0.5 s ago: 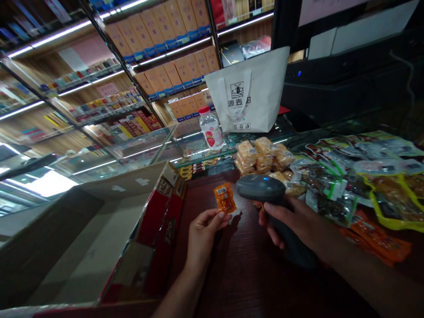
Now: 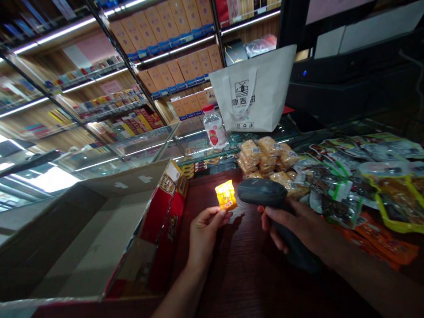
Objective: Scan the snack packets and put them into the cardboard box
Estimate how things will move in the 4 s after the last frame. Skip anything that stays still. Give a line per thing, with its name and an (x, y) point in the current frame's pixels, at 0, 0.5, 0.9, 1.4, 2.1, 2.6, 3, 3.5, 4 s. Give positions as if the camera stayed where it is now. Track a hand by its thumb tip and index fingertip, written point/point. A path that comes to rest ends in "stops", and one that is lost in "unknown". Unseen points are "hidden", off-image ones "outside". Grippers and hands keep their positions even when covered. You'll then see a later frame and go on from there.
dark gray barcode scanner: (276, 213) (279, 216) (284, 215) (292, 209) outside (349, 175) (313, 195) (323, 188) (319, 202)
orange snack packet: (226, 195) (218, 193) (94, 212) hidden hidden hidden hidden hidden hidden
orange snack packet: hidden hidden hidden hidden (309, 221) (295, 218) (293, 237) (291, 214) (249, 186)
left hand: (228, 210)/(225, 210) (215, 211)/(212, 211) (94, 236)/(80, 238) (134, 259)/(136, 244) (313, 241)/(304, 239) (291, 205)/(279, 213) (283, 213)/(276, 217) (290, 220)/(285, 226) (255, 196)/(244, 203)
right hand: (262, 208)/(263, 219) (262, 208)/(260, 212) (268, 207)/(267, 222) (277, 198)/(274, 219) outside/(382, 153) (338, 161)/(322, 182) (296, 212)/(297, 201) (305, 192)/(303, 189) (311, 199)/(305, 218)

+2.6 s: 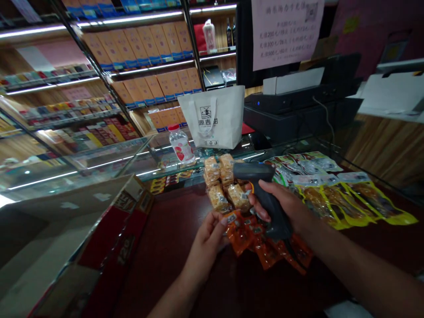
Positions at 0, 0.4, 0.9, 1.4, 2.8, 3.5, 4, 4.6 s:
dark gray barcode scanner: (265, 193) (250, 210) (257, 203) (252, 215) (257, 218) (265, 211) (343, 190) (311, 209)
orange snack packet: (237, 231) (234, 249) (235, 227) (206, 203) (195, 202) hidden hidden hidden
orange snack packet: hidden hidden hidden hidden hidden (253, 235) (253, 235) (258, 241)
left hand: (231, 219)/(226, 228) (226, 227)/(225, 231) (232, 233)/(232, 240) (207, 213)/(200, 220) (195, 215)/(190, 223) unknown
right hand: (255, 182)/(251, 198) (235, 226)/(241, 216) (243, 207)/(246, 204) (244, 213)/(244, 230) (245, 212)/(245, 227) (250, 202)/(246, 209) (341, 170)/(311, 182) (302, 197)/(292, 201)

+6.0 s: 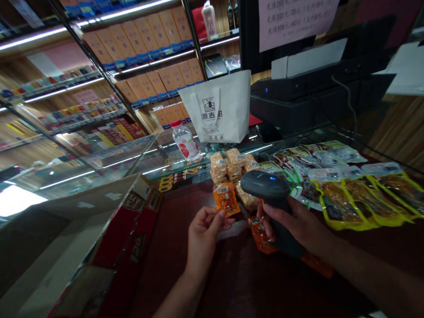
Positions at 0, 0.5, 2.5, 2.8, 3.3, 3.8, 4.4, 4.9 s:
dark gray barcode scanner: (274, 203) (272, 214) (320, 176) (310, 181) (300, 186) (281, 195) (276, 209) (275, 209)
orange snack packet: (262, 237) (262, 237) (262, 237) (262, 237) (263, 227) (239, 203) (219, 191) (222, 192)
right hand: (260, 205)/(260, 216) (259, 212)/(263, 230) (312, 167)/(299, 174) (302, 171)/(290, 177) (287, 180)/(279, 183) (267, 198)/(266, 196) (263, 209)/(263, 217) (264, 208)/(263, 218)

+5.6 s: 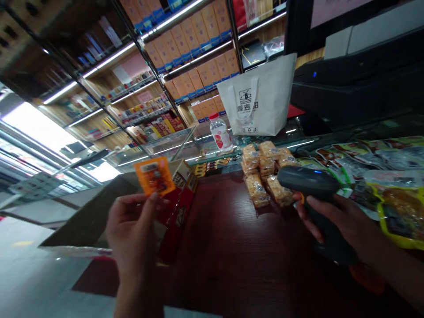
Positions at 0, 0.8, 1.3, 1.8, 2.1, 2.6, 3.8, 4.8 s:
dark gray barcode scanner: (317, 203) (340, 191) (348, 179) (339, 181) (320, 187) (308, 196) (308, 204) (315, 209)
orange snack packet: (340, 250) (340, 250) (340, 250) (317, 250) (286, 224) (287, 225) (249, 185) (161, 182)
right hand: (304, 195)/(300, 212) (323, 178)/(317, 185) (340, 167)/(323, 174) (326, 172)/(314, 176) (303, 188)/(301, 186) (292, 209)/(293, 201) (295, 202)/(290, 209) (299, 200)/(291, 207)

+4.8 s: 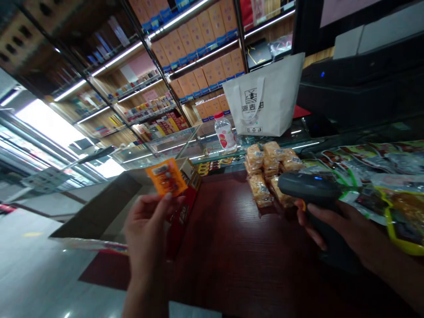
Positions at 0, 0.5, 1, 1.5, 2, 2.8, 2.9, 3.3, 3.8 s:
dark gray barcode scanner: (320, 210) (325, 207) outside outside (369, 179) (325, 190) (326, 190) (325, 196) (314, 208)
orange snack packet: (401, 264) (401, 264) (401, 264) (384, 242) (313, 214) (305, 217) (305, 217) (264, 186) (260, 186)
left hand: (174, 193)/(165, 198) (160, 220)/(153, 222) (207, 215)/(206, 211) (365, 260)/(373, 258) (291, 219)/(291, 211) (288, 224)/(283, 228) (291, 226)/(282, 230) (262, 200)/(255, 203) (258, 199)/(252, 202)
right hand: (304, 201)/(295, 208) (313, 202)/(302, 209) outside/(376, 151) outside/(385, 155) (358, 168)/(338, 173) (303, 202)/(303, 197) (303, 203)/(303, 196) (311, 192)/(305, 200) (300, 206)/(301, 222)

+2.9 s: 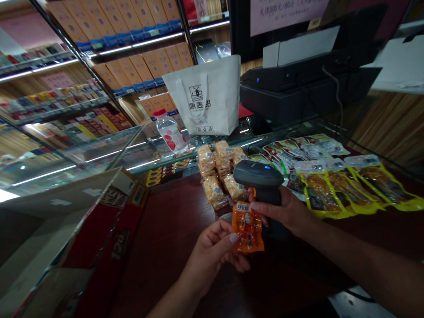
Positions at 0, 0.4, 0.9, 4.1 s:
dark gray barcode scanner: (266, 189) (265, 195) (258, 209) (281, 186)
orange snack packet: (248, 227) (206, 200) (203, 200) hidden
clear-wrapped golden pastry: (215, 191) hidden hidden (203, 191)
left hand: (240, 233)/(234, 239) (213, 210)/(207, 214) (210, 210)/(205, 213) (211, 195)/(208, 196)
right hand: (249, 206)/(250, 197) (254, 195)/(251, 202) (246, 211)/(250, 225) (278, 183)/(262, 189)

